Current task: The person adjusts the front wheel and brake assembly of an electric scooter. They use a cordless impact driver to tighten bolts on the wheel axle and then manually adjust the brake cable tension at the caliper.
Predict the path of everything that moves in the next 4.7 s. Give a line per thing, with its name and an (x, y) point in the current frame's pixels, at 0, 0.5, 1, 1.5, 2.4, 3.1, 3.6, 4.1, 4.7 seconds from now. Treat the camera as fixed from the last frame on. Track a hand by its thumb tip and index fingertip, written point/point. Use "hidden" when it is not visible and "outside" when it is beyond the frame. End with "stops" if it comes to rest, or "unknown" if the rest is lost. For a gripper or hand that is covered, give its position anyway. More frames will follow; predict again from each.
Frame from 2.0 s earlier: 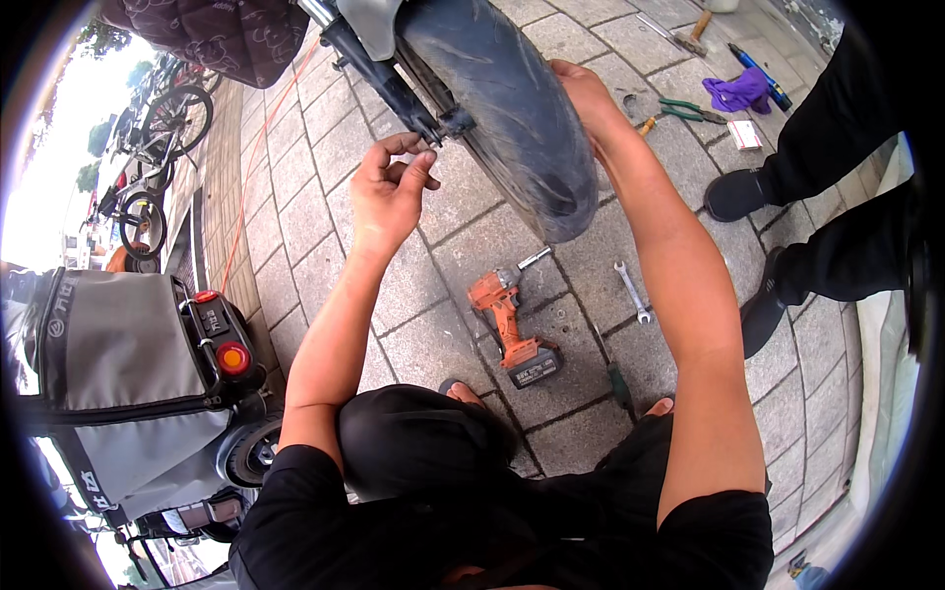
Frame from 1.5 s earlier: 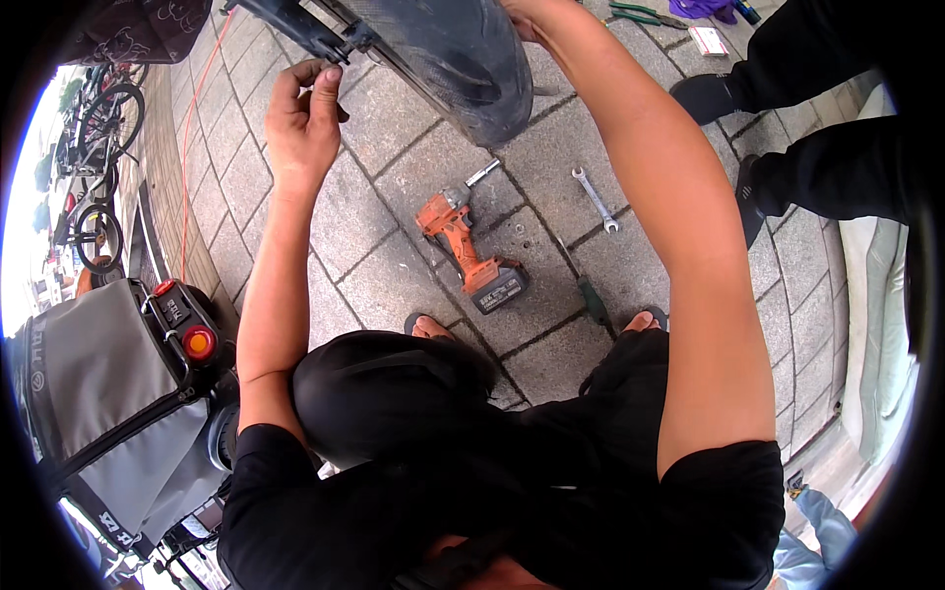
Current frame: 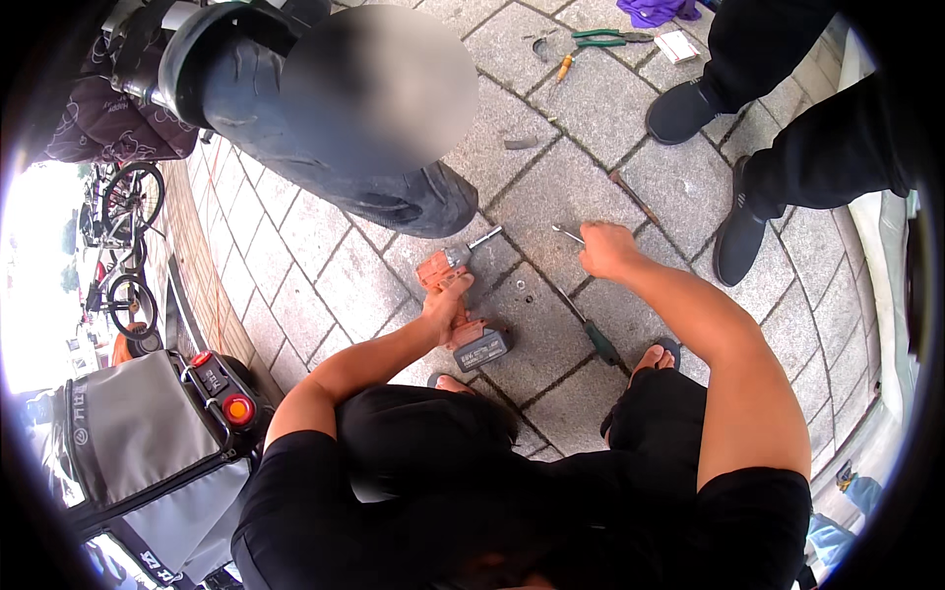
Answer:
orange cordless impact driver: (456, 304) (383, 293) (328, 286) (320, 298) (296, 302) (296, 299) (298, 297) (298, 298) (305, 307)
silver open-end wrench: (577, 239) (433, 83) (405, 97) (401, 99) hidden hidden hidden hidden (401, 101)
left hand: (462, 275)/(462, 286) (369, 256)/(373, 278) (326, 246)/(332, 259) (313, 250)/(316, 259) (310, 253)/(304, 259) (311, 256)/(309, 258) (315, 255)/(310, 254) (313, 254)/(306, 255) (319, 250)/(315, 259)
right hand: (589, 249)/(593, 233) (435, 102)/(421, 80) (430, 112)/(413, 80) (428, 110)/(409, 86) (430, 107)/(413, 86) (425, 110)/(415, 96) (425, 112)/(425, 102) (424, 114)/(419, 101) (438, 121)/(434, 106)

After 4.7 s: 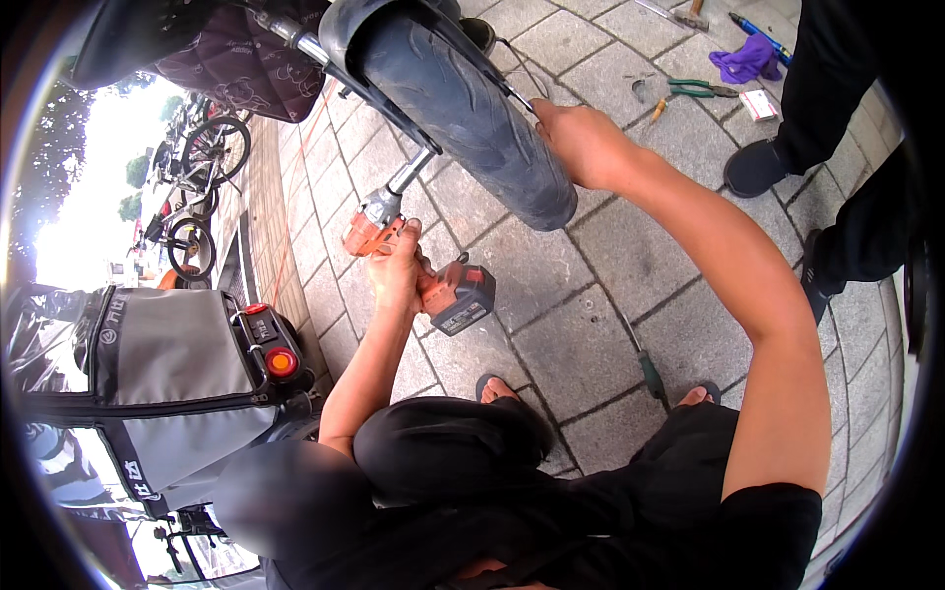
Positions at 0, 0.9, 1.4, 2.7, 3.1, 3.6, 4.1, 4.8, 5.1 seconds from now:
orange cordless impact driver: (408, 260) (446, 313) (439, 332) stops
silver open-end wrench: (526, 106) (621, 215) (655, 266) stops
scooter front wheel: (467, 118) (472, 114) (487, 115) (477, 159) (470, 151) (430, 135) stops
brake cable with spring and threaded rod: (537, 77) (537, 77) (537, 77) (584, 109) (600, 139) (547, 191) (543, 199) (534, 185) (527, 184)
left hand: (415, 225)/(408, 233) (459, 292)/(450, 301) (398, 225)/(392, 224) (385, 161)/(402, 160) (331, 124)/(327, 119) (218, 152)/(225, 143) (545, 235)/(547, 241) (552, 246)/(547, 242) (540, 226)/(534, 219)
right hand: (550, 133)/(547, 120) (538, 209)/(550, 135) (585, 197)/(551, 148) (582, 123)/(586, 106) (593, 148)/(586, 159) (538, 187)/(529, 192) (544, 189)/(528, 190) (527, 161)/(517, 167) (518, 164)/(521, 169)

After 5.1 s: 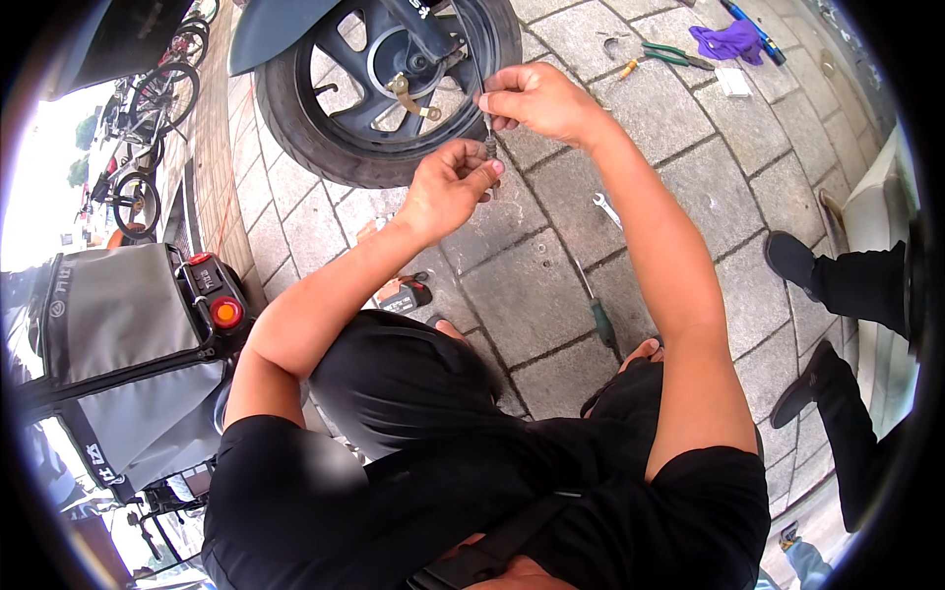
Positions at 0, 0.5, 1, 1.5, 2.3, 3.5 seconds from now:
brake cable with spring and threaded rod: (487, 121) (480, 95) (455, 66) (446, 65) stops
left hand: (499, 163)/(491, 157) (485, 137)/(481, 139) (467, 98)/(462, 105) (455, 100)/(440, 102) (448, 96)/(430, 75) (425, 129)/(428, 134)
right hand: (481, 99)/(483, 105) (484, 52)/(483, 59) (468, 24)/(466, 31) (462, 28)/(461, 34) (442, 83)/(443, 96) (425, 84)/(427, 96)

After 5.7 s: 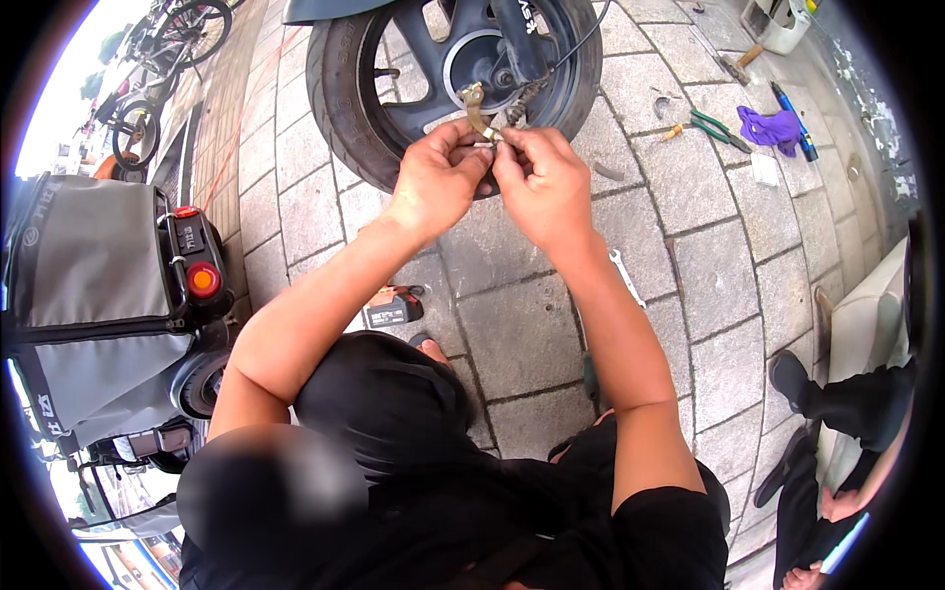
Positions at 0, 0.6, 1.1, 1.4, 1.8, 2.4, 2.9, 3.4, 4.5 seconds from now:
brass brake lever arm: (478, 118) (477, 115) (469, 113) (460, 114) (455, 117) (466, 113) (465, 115) (463, 116) (478, 113)
left hand: (489, 152)/(496, 134) (493, 142)/(496, 130) (495, 137)/(487, 135) (482, 137)/(474, 132) (475, 140)/(467, 136) (488, 133)/(483, 131) (469, 132)/(452, 135) (475, 131)/(452, 136) (486, 127)/(461, 135)
right hand: (504, 145)/(509, 131) (506, 150)/(504, 134) (511, 132)/(502, 135) (494, 120)/(488, 125) (492, 113)/(483, 123) (495, 115)/(487, 123) (634, 174)/(628, 181) (602, 151)/(602, 149) (486, 150)/(475, 145)

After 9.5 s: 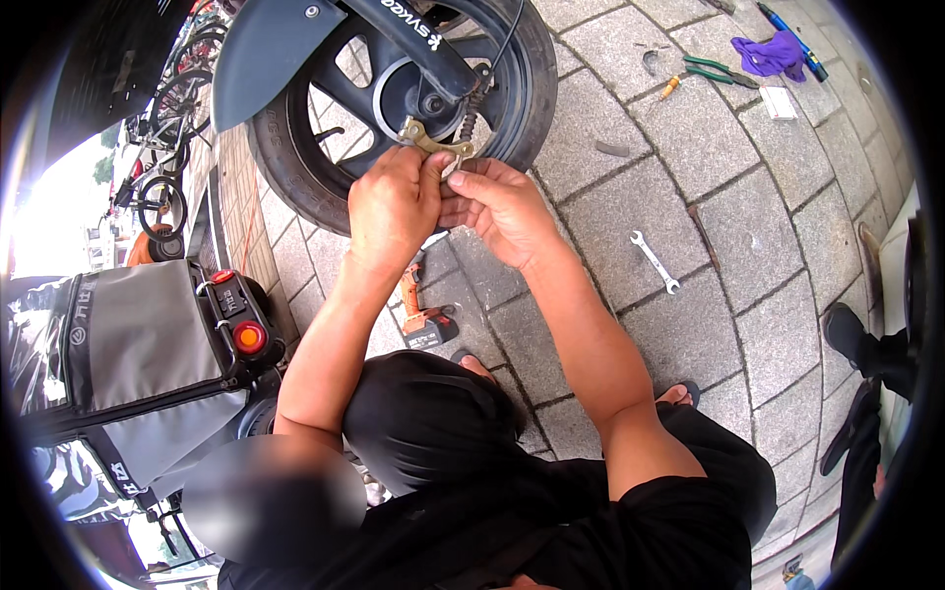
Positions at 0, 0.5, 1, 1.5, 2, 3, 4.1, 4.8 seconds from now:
right hand: (458, 175)/(449, 171) (462, 175)/(447, 170) (461, 175)/(445, 169) (468, 168)/(455, 167) (466, 172)/(452, 167) (466, 170)/(458, 173) (466, 177)/(467, 177) (464, 177)/(466, 179)

